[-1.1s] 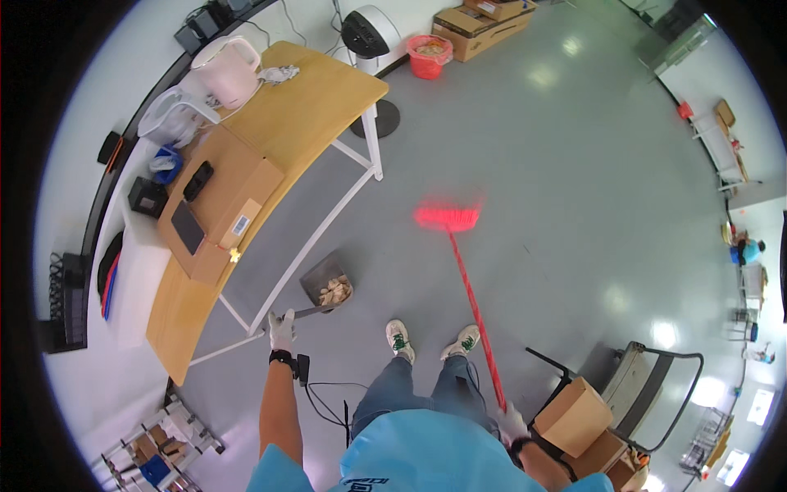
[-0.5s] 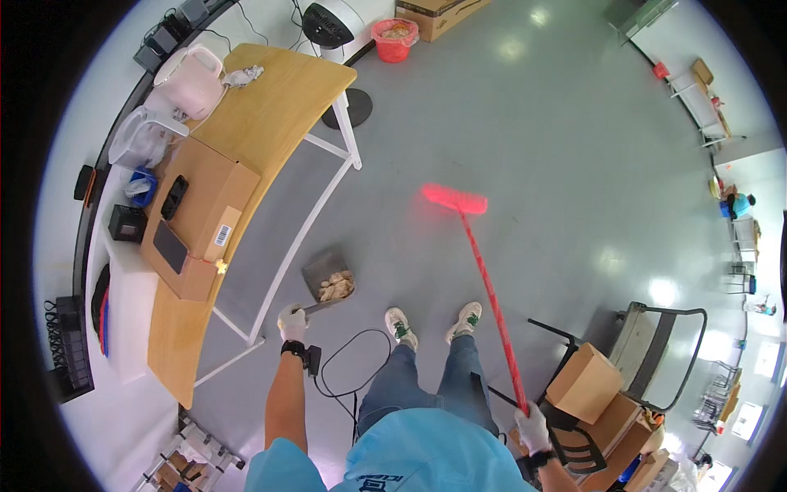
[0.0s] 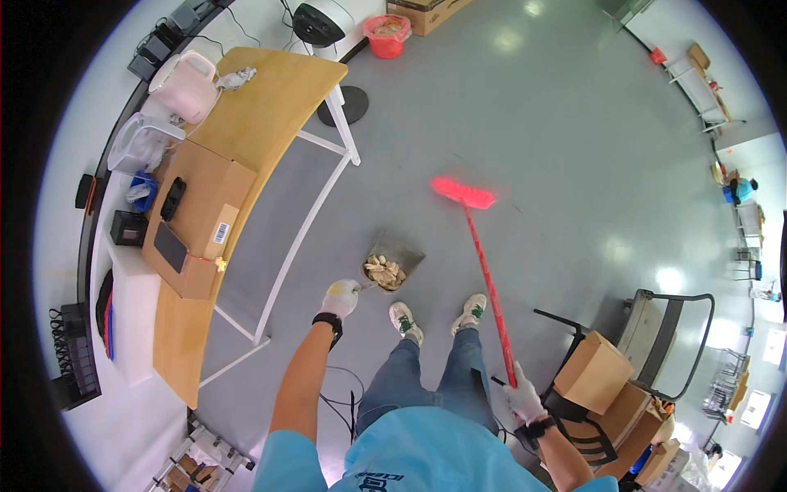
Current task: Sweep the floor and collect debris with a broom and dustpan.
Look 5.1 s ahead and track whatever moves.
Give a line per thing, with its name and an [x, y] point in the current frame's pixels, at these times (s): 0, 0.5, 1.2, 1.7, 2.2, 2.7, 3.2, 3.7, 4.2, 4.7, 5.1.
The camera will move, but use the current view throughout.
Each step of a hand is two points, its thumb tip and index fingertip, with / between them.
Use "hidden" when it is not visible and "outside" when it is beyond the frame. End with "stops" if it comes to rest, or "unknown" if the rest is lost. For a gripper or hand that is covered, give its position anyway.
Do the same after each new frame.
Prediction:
red broom: [482, 260] [430, 310] [421, 324] [418, 278] [385, 276] [358, 238] [355, 278] [373, 349] [393, 319] [366, 376] [415, 309]
gray long-handled dustpan with debris: [391, 262] [386, 265] [370, 283] [368, 292] [341, 313] [348, 303] [342, 313] [339, 324] [338, 339] [334, 343] [347, 336]
left hand: [355, 290]/[358, 287] [364, 291]/[365, 286] [355, 311]/[354, 309] [354, 332]/[353, 328] [328, 363]/[331, 360] [322, 377]/[322, 370] [321, 381]/[324, 377] [327, 373]/[329, 366] [332, 398]/[332, 393] [322, 388]/[323, 382] [308, 385]/[311, 379]
right hand: [509, 386]/[516, 362] [531, 458]/[527, 429] [510, 440]/[507, 411] [524, 402]/[523, 372] [517, 377]/[508, 351] [473, 338]/[464, 321] [464, 395]/[463, 374] [557, 449]/[542, 425] [519, 423]/[514, 393] [534, 476]/[523, 449] [494, 433]/[499, 404]

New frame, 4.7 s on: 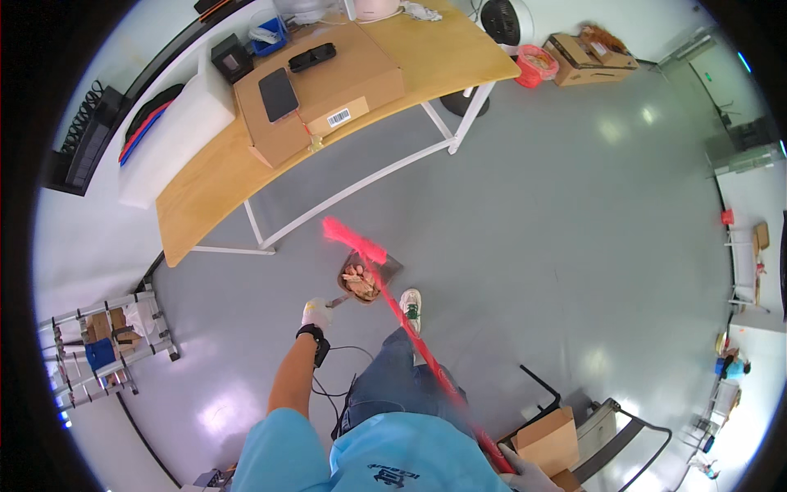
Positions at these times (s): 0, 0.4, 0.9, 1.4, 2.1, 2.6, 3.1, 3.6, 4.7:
red broom: [398, 312] [468, 282] [399, 339] [500, 302] [532, 223] [603, 294] [509, 349] [478, 399] [423, 347]
gray long-handled dustpan with debris: [365, 276] [381, 276] [384, 274] [442, 281] [484, 201] [515, 208] [538, 229] [569, 287] [539, 392]
left hand: [328, 308]/[331, 304] [316, 298]/[322, 295] [329, 284]/[333, 284] [379, 272]/[383, 275] [440, 179]/[439, 181] [471, 153]/[469, 151] [529, 170]/[529, 168] [582, 218]/[582, 218] [584, 382]/[588, 381]
right hand: [502, 481]/[500, 452] [473, 429]/[488, 406] outside/[437, 471] [440, 442]/[461, 424] [468, 356]/[484, 340] [534, 317]/[542, 320] [369, 370]/[363, 373] [367, 327]/[354, 322] [470, 216]/[467, 202]

